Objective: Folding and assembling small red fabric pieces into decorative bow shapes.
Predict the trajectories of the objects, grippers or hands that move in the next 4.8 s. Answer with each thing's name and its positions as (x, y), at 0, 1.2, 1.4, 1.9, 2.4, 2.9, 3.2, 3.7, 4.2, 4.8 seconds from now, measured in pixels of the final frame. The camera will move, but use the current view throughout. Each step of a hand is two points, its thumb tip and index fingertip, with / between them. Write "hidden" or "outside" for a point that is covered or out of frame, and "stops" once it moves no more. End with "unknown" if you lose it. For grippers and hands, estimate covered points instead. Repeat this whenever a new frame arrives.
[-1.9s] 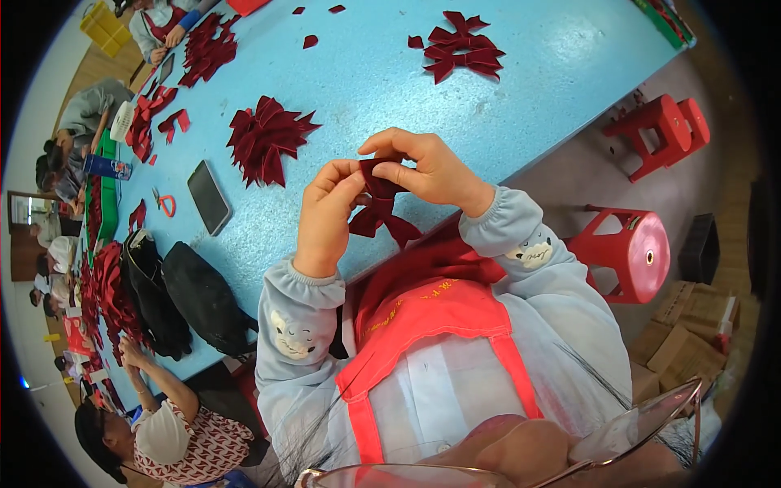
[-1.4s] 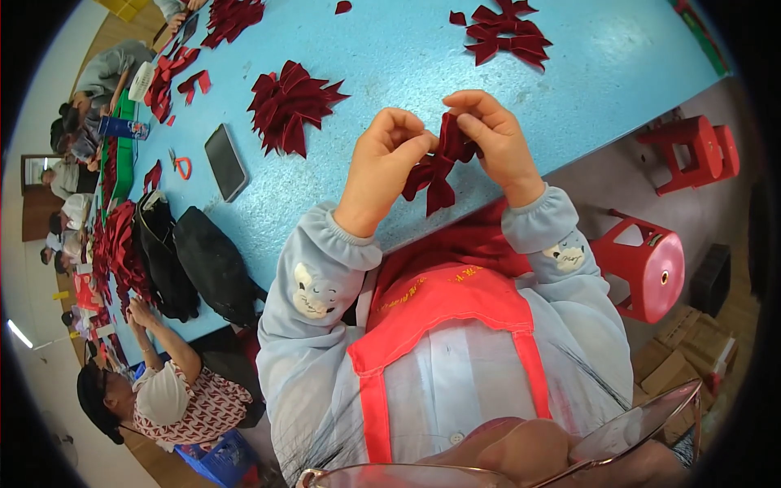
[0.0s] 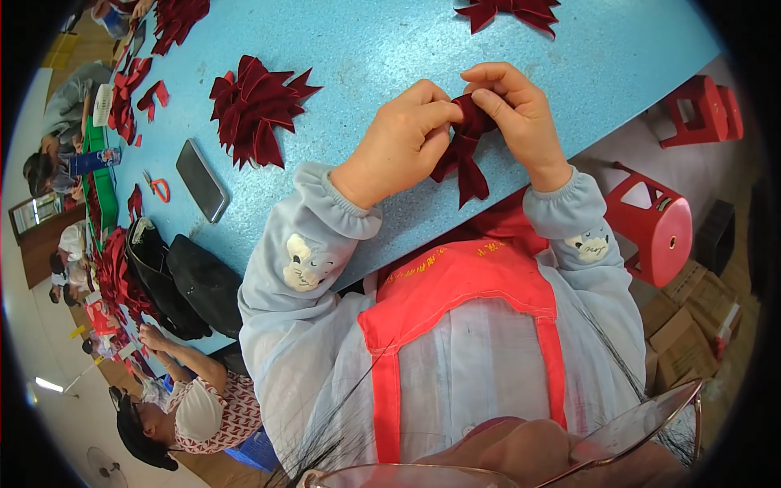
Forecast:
dark red velvet bow: (465, 139) (469, 136) (472, 139) (473, 142) (478, 146) (486, 148) (486, 153) (492, 160) (491, 159) (502, 159)
left hand: (448, 131)/(459, 119) (452, 147)/(453, 130) (442, 147)/(449, 136) (456, 128)/(460, 120) (465, 119)/(476, 110) (476, 135)/(473, 129) (476, 141)/(474, 136) (478, 142)/(475, 141) (476, 134)/(479, 131) (494, 148)/(495, 146)
right hand: (480, 93)/(468, 78) (482, 134)/(472, 127) (481, 136)/(473, 129) (476, 137)/(475, 127) (500, 123)/(496, 110) (503, 121)/(503, 107) (499, 128)/(502, 115) (509, 127)/(510, 112) (511, 113)/(502, 103) (509, 121)/(506, 114)

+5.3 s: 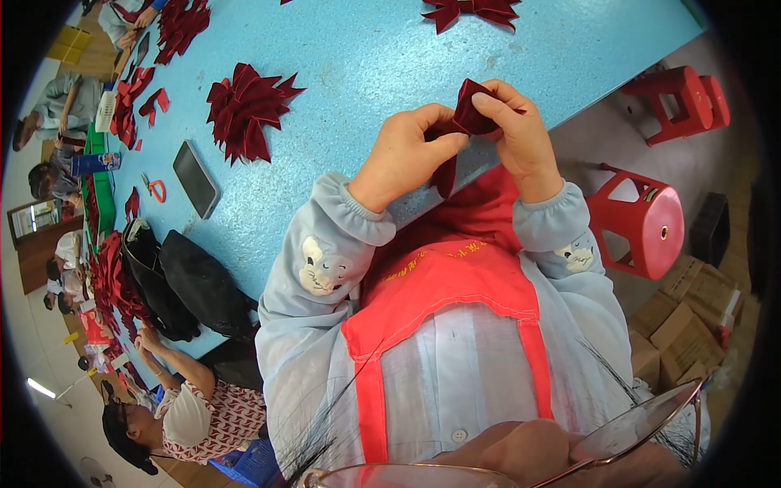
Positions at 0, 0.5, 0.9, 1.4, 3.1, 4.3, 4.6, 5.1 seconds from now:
dark red velvet bow: (458, 124) (455, 102) (427, 94) (424, 103) (418, 116) (410, 116) (415, 117) (418, 116)
left hand: (463, 138)/(462, 128) (401, 87)/(404, 79) (399, 86)/(414, 92) (362, 100)/(367, 96) (412, 153)/(402, 138) (405, 118)/(398, 83) (403, 116)/(392, 87) (408, 116)/(398, 89)
right hand: (481, 98)/(474, 94) (490, 88)/(482, 82) (507, 71)/(487, 68) (464, 81)/(461, 63) (443, 125)/(432, 102) (427, 118)/(424, 102) stops

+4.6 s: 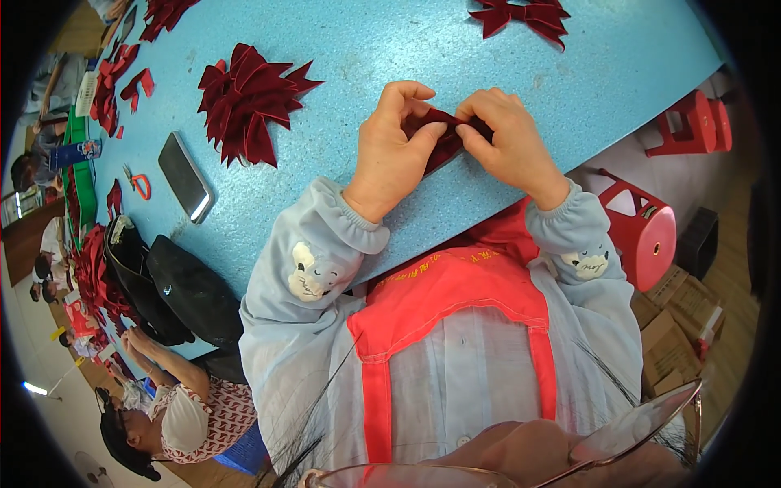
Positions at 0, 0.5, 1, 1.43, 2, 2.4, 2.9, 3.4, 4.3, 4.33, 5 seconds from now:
dark red velvet bow: (451, 131) (457, 131) (475, 122) (452, 126) (340, 133) (309, 146) (307, 142) (264, 122) (275, 116) (275, 116) (261, 138)
left hand: (438, 127)/(429, 92) (445, 129)/(437, 97) (425, 114)/(421, 88) (409, 122)/(405, 94) (297, 171)/(294, 141) (275, 177)/(271, 152) (267, 159)/(269, 142) (261, 162)/(255, 156) (253, 129)/(248, 124) (252, 128)/(248, 124) (253, 148)/(233, 133)
right hand: (466, 132)/(470, 120) (471, 133)/(468, 118) (501, 123)/(497, 95) (489, 132)/(484, 107) (368, 101)/(359, 93) (337, 114)/(326, 106) (331, 111)/(320, 102) (333, 62)/(324, 48) (298, 93)/(290, 93) (298, 93)/(290, 94) (290, 129)/(272, 121)

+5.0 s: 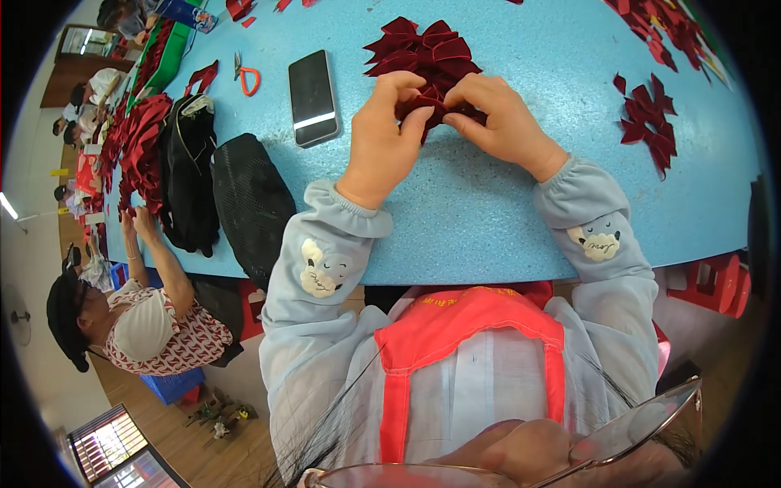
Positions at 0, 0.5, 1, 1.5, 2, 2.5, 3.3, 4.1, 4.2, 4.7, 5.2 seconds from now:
left hand: (430, 113)/(425, 89) (439, 114)/(426, 86) (440, 117)/(436, 91) (434, 119)/(419, 86) (436, 121)/(425, 92) (432, 122)/(426, 91) (436, 118)/(422, 92) (436, 115)/(432, 102) (434, 115)/(430, 98) (432, 114)/(428, 100) (432, 115)/(431, 112)
right hand: (461, 119)/(453, 103) (462, 117)/(456, 104) (458, 122)/(460, 110) (456, 126)/(453, 110) (458, 122)/(451, 108) (457, 131)/(457, 117) (462, 120)/(464, 111) (463, 103)/(463, 85) stops

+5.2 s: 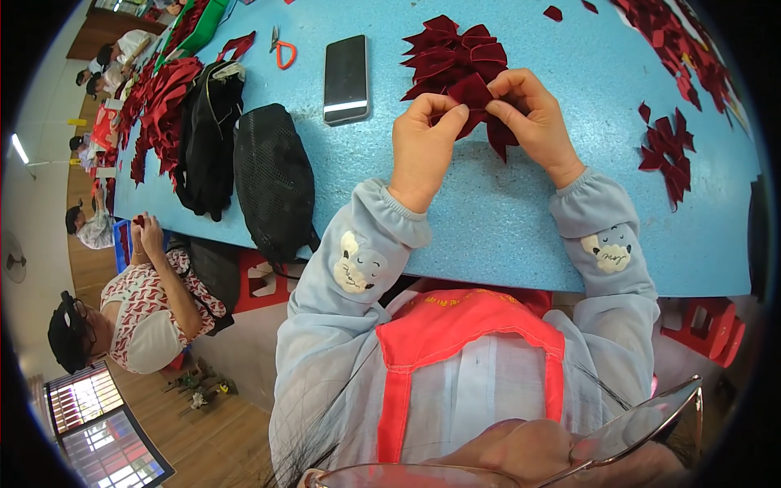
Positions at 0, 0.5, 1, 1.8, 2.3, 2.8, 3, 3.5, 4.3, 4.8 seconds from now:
dark red velvet bow: (477, 109) (477, 110) (473, 109) (472, 94) (466, 89) stops
left hand: (465, 111)/(463, 109) (471, 109)/(467, 106) (465, 115)/(462, 99) (446, 97)/(450, 88) (448, 153)/(447, 147) (471, 168)/(472, 162) (502, 202)/(507, 199) (594, 244)/(601, 241) (598, 248)/(603, 245) (601, 241)/(606, 236)
right hand: (496, 105)/(496, 88) (489, 112)/(487, 88) (486, 117)/(482, 104) (501, 87)/(489, 79) (594, 313)/(587, 309) (506, 337)/(503, 323) (557, 259)/(553, 252) (695, 135)/(691, 121) (654, 33)/(660, 29) unknown

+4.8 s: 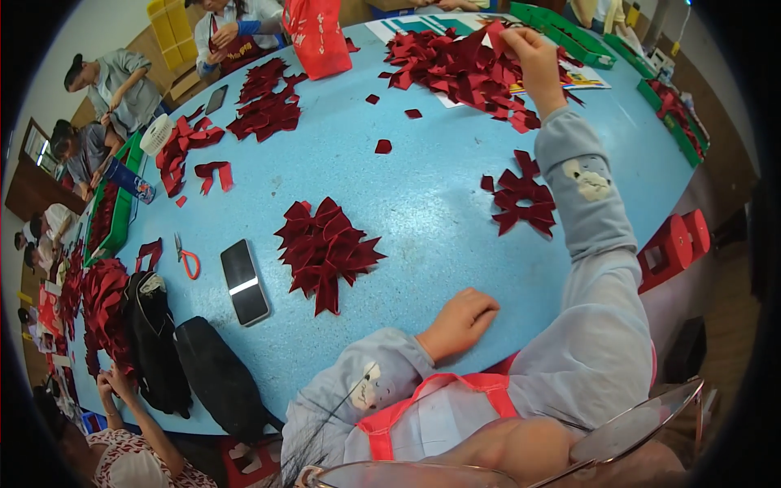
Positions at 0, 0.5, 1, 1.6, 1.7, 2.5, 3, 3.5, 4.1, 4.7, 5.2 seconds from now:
dark red velvet ribbon strip: (470, 51) (529, 245) (470, 318) (495, 359) (481, 369) (444, 400) (444, 391) (426, 373) (428, 363) (423, 362) (403, 358)
left hand: (495, 315)/(498, 307) (440, 312)/(470, 275) (455, 317)/(459, 294) (460, 371)/(454, 354) (448, 376)/(444, 362) (438, 388)/(445, 381) (429, 401)/(441, 382) (410, 370)/(415, 357) (421, 361)/(422, 353) (400, 351)/(398, 342) (378, 351)/(383, 339)
right hand: (512, 33)/(507, 36) (678, 248)/(681, 234) (593, 321)/(589, 314) (502, 349)/(490, 343) (490, 359)/(478, 354) (447, 403)/(441, 375) (441, 355)/(433, 350) (426, 354)/(416, 347) (432, 340)/(411, 341) (427, 333)/(409, 326) (416, 352)/(399, 335)

